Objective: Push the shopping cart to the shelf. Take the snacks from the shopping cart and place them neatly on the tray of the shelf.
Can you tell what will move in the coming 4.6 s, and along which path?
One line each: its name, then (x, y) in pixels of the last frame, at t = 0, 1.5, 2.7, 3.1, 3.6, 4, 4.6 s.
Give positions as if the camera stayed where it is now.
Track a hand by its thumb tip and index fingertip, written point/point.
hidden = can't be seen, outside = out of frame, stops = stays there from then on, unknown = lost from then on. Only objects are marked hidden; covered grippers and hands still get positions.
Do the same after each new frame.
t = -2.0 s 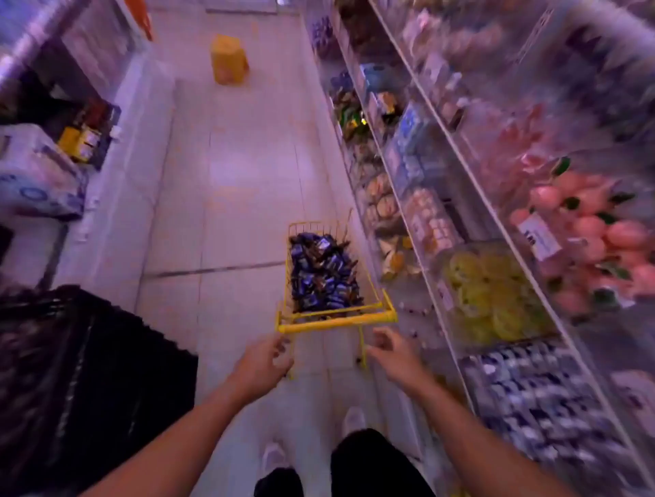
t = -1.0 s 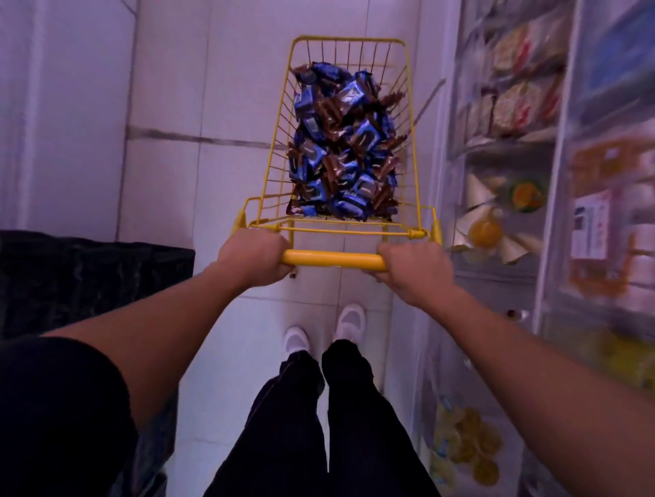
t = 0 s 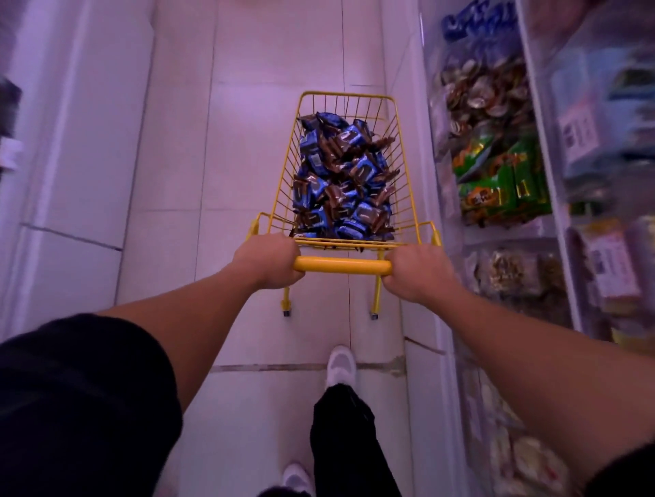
yellow shopping cart: (345, 190) outside outside outside outside outside outside
left hand: (301, 270)/(286, 268) outside outside outside outside outside outside
right hand: (387, 275)/(396, 272) outside outside outside outside outside outside

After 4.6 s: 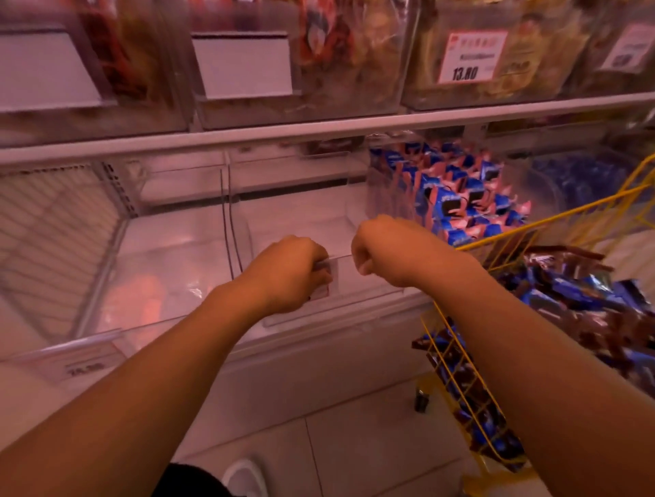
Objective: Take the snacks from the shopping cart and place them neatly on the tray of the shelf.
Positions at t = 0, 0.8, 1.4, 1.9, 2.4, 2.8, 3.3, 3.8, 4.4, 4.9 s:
clear plastic tray: (312, 236) (318, 261) stops
bunch of blue and brown snack packets: hidden hidden (586, 298) (539, 289) (604, 314) (585, 321) (604, 266) (476, 241) (281, 229) (274, 244)
left hand: (331, 274)/(321, 285) (538, 275)/(518, 254) (544, 304)/(532, 294) (540, 299)/(543, 279) (571, 292)/(571, 284) (534, 299)/(533, 270) (550, 251)/(545, 253) (437, 239)/(437, 222) (253, 199)/(280, 181) (232, 245)/(235, 254)
right hand: (364, 269)/(362, 269) (575, 351)/(547, 271) (636, 331)/(627, 312) (571, 367)/(576, 338) (628, 351)/(618, 325) (586, 359)/(582, 327) (623, 300)/(599, 266) (500, 261)/(478, 221) (285, 260)/(283, 181) (272, 255)/(278, 236)

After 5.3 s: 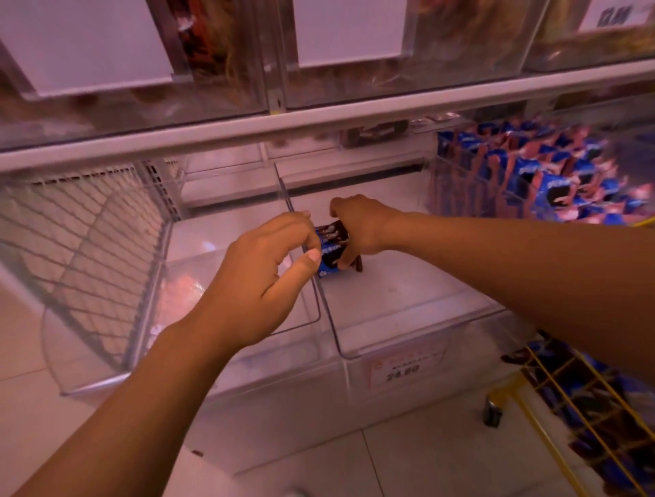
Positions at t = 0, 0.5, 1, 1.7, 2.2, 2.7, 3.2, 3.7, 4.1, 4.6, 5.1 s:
bunch of blue and brown snack packets: hidden hidden hidden outside outside outside outside outside outside outside (390, 217)
left hand: (314, 245)/(315, 261) (405, 206)/(406, 199) outside/(654, 313) outside outside outside outside outside outside (644, 252)/(632, 203) (334, 187)/(343, 198)
right hand: (338, 269)/(334, 218) (440, 219)/(457, 197) outside outside outside outside outside outside outside outside (393, 214)/(386, 208)

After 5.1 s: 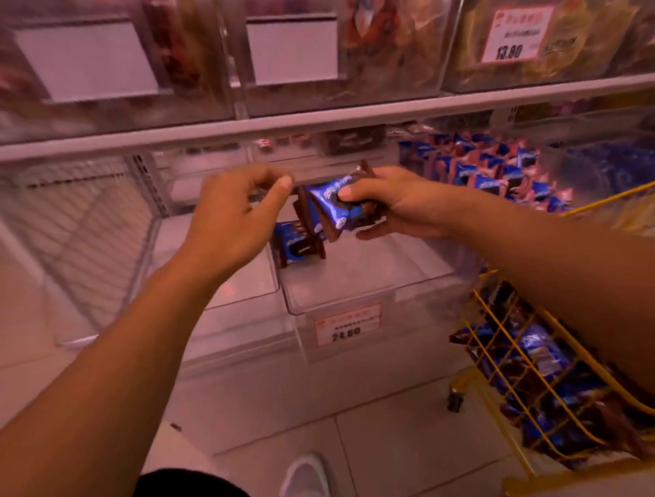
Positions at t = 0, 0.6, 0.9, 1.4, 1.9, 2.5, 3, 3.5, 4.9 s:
bunch of blue and brown snack packets: (336, 205) (303, 263) stops
bunch of blue and brown snack packets: hidden hidden hidden hidden hidden (597, 238) (603, 260) outside (605, 229)
left hand: (287, 178)/(297, 188) (276, 223)/(278, 236) (297, 208)/(298, 220) (627, 310)/(587, 277) (584, 370)/(578, 340) (602, 231)/(600, 221) (607, 272)/(607, 230) (585, 289)/(599, 223) (608, 210)/(582, 186)
right hand: (338, 202)/(335, 199) (300, 276)/(287, 235) (308, 244)/(302, 203) outside/(620, 282) (641, 323)/outside outside/(619, 341) outside outside (654, 246)/(603, 241)

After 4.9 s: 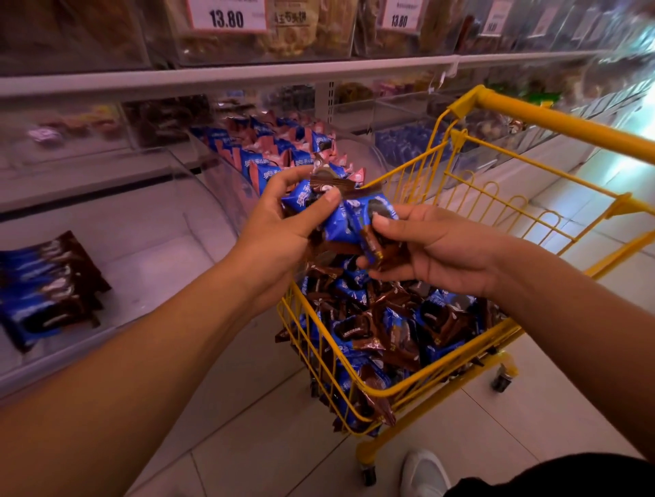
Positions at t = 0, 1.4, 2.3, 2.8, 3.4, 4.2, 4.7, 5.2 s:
bunch of blue and brown snack packets: (343, 213) (197, 202) (49, 344) (49, 330) stops
bunch of blue and brown snack packets: hidden hidden hidden hidden hidden (352, 243) (338, 236) (324, 236)
blue and brown snack packets: hidden hidden hidden hidden hidden (401, 311) (411, 277) (401, 336)
left hand: (335, 195)/(322, 171) (202, 220)/(200, 168) outside outside (359, 350)/(334, 317) (359, 251)/(350, 244) (349, 234)/(347, 230) (333, 234)/(329, 227)
right hand: (374, 226)/(349, 224) (203, 246)/(194, 144) (49, 367)/(3, 292) (49, 261)/(68, 219) (395, 366)/(359, 275) (404, 331)/(420, 293) (417, 299)/(404, 282) (407, 348)/(386, 323)

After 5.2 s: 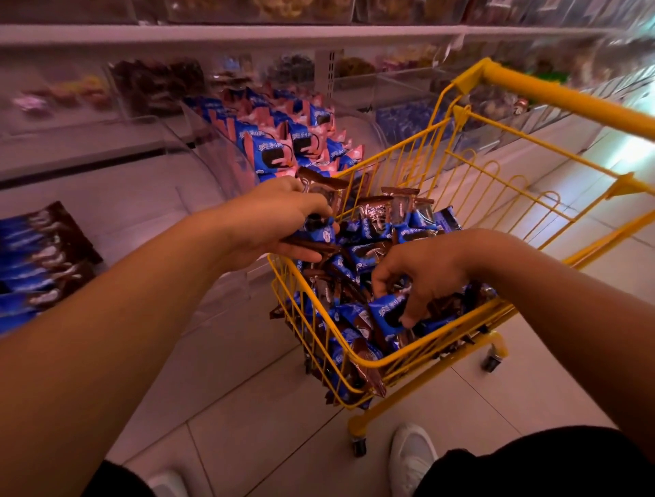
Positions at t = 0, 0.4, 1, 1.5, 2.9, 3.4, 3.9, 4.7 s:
bunch of blue and brown snack packets: (36, 299) (36, 299) (36, 299) (36, 299) hidden hidden (53, 338) (74, 331)
bunch of blue and brown snack packets: (319, 210) (317, 206) (305, 173) (254, 230) outside outside stops
blue and brown snack packets: (394, 313) (404, 170) (384, 157) (316, 214) (74, 305) (89, 308) (111, 269) (90, 212)
left hand: (329, 208)/(325, 202) (338, 220)/(339, 201) (318, 139)/(331, 162) (297, 183)/(323, 215) (25, 347)/(46, 301) unknown
right hand: (400, 324)/(380, 300) (417, 169)/(402, 169) (386, 171)/(376, 161) (343, 218)/(309, 152) (74, 325)/(22, 296) (101, 317)/(43, 326) (111, 280)/(101, 277) (107, 203)/(103, 191)

